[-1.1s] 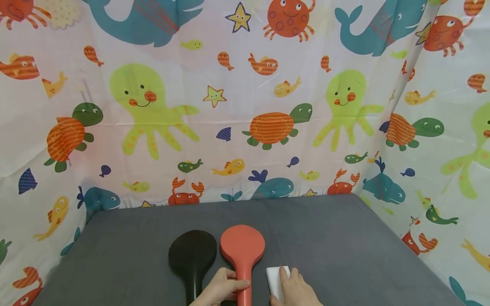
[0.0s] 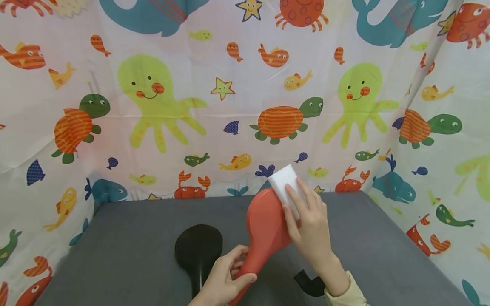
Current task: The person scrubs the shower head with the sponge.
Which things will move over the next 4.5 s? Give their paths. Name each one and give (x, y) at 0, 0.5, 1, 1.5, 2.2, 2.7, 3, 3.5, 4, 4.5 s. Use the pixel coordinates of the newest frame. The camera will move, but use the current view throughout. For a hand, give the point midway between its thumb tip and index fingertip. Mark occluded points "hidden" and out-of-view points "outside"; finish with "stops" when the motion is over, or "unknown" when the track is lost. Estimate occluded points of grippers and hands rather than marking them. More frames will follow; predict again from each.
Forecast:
coral red shower head: (264, 234) (261, 211) (261, 233) (261, 233) (257, 214) (262, 231) (261, 211) (254, 225) (248, 217) (247, 214)
white sponge: (286, 189) (245, 232) (280, 192) (270, 204) (256, 240) (291, 190) (256, 236) (292, 202) (263, 232) (260, 228)
left hand: (259, 260) (255, 256) (258, 259) (256, 254) (251, 250) (255, 255) (252, 251) stops
right hand: (282, 199) (251, 241) (277, 201) (274, 217) (266, 248) (291, 202) (266, 245) (292, 215) (270, 240) (268, 236)

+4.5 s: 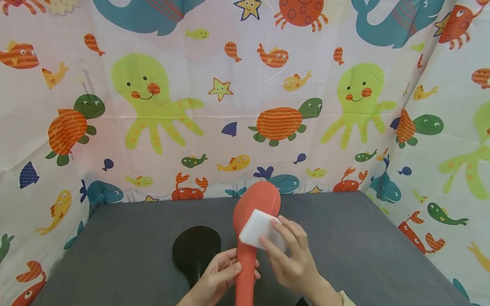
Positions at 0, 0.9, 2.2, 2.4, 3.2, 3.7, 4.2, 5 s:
coral red shower head: (247, 217) (250, 227) (265, 236) (267, 236) (262, 236) (263, 233) (255, 238) (244, 243)
white sponge: (261, 231) (275, 228) (297, 197) (292, 195) (278, 212) (300, 202) (267, 219) (254, 225)
left hand: (250, 256) (250, 259) (251, 262) (252, 262) (242, 254) (240, 253) (237, 251) (234, 251)
right hand: (269, 239) (282, 238) (302, 201) (300, 199) (286, 220) (302, 203) (270, 230) (258, 241)

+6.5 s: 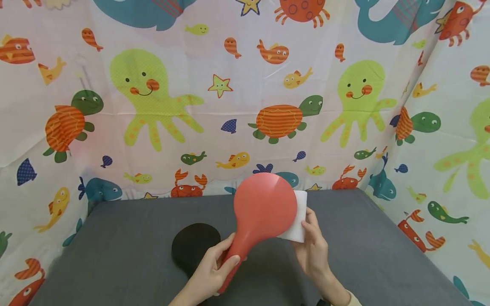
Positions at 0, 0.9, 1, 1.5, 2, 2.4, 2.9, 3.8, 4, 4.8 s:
coral red shower head: (258, 219) (258, 210) (260, 224) (254, 227) (259, 231) (260, 231) (260, 229) (252, 216) (247, 222) (242, 218)
white sponge: (296, 218) (249, 230) (254, 219) (271, 216) (263, 204) (283, 199) (251, 222) (258, 233) (245, 263) (241, 272)
left hand: (244, 241) (256, 256) (258, 259) (253, 256) (257, 262) (255, 261) (259, 263) (250, 253) (244, 249) (240, 243)
right hand: (299, 210) (254, 237) (258, 228) (272, 222) (266, 216) (282, 207) (256, 230) (260, 242) (251, 271) (245, 277)

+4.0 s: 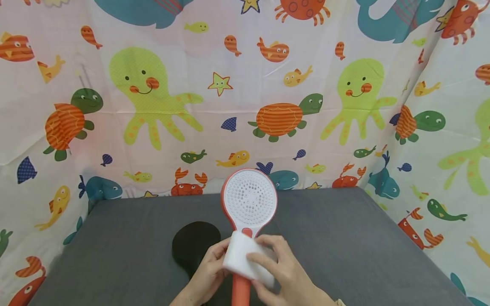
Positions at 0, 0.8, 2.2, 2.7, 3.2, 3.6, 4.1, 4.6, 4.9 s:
coral red shower head: (248, 218) (242, 214) (240, 214) (237, 215) (236, 215) (238, 214) (230, 214) (241, 208) (237, 215)
white sponge: (247, 258) (243, 266) (254, 242) (252, 242) (246, 270) (256, 232) (239, 294) (253, 232) (244, 251)
left hand: (245, 245) (241, 239) (245, 241) (245, 241) (241, 238) (244, 241) (239, 234) (246, 242) (244, 241)
right hand: (252, 266) (247, 272) (257, 249) (255, 250) (250, 274) (257, 241) outside (254, 242) (248, 259)

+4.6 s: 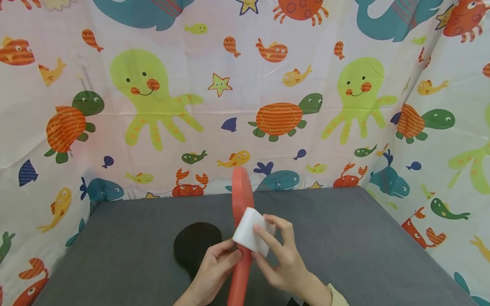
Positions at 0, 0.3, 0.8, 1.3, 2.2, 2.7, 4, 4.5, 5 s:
coral red shower head: (241, 208) (238, 215) (238, 215) (234, 215) (234, 215) (240, 208) (233, 214) (238, 217) (238, 218)
white sponge: (253, 232) (245, 251) (246, 250) (237, 268) (232, 275) (251, 227) (234, 287) (267, 214) (244, 290)
left hand: (247, 242) (244, 241) (243, 239) (240, 235) (237, 236) (243, 241) (233, 233) (240, 240) (236, 235)
right hand: (255, 242) (249, 259) (251, 255) (242, 274) (238, 279) (254, 240) (238, 296) (267, 224) (249, 299)

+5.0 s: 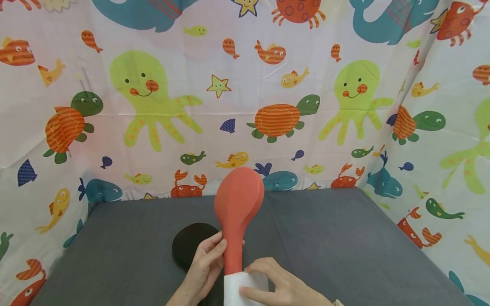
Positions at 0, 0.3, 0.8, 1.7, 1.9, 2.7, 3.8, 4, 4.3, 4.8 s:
coral red shower head: (237, 218) (244, 217) (239, 217) (245, 228) (247, 232) (251, 245) stops
white sponge: (243, 289) (253, 245) (248, 246) (255, 285) outside (284, 274) (283, 280) stops
left hand: (235, 235) (240, 240) (238, 239) (246, 244) (250, 248) (257, 261) (257, 263) (257, 264) (252, 263) (190, 261)
right hand: (248, 299) (258, 252) (252, 254) (259, 292) outside (285, 271) (282, 284) (283, 284) (283, 282) (279, 277)

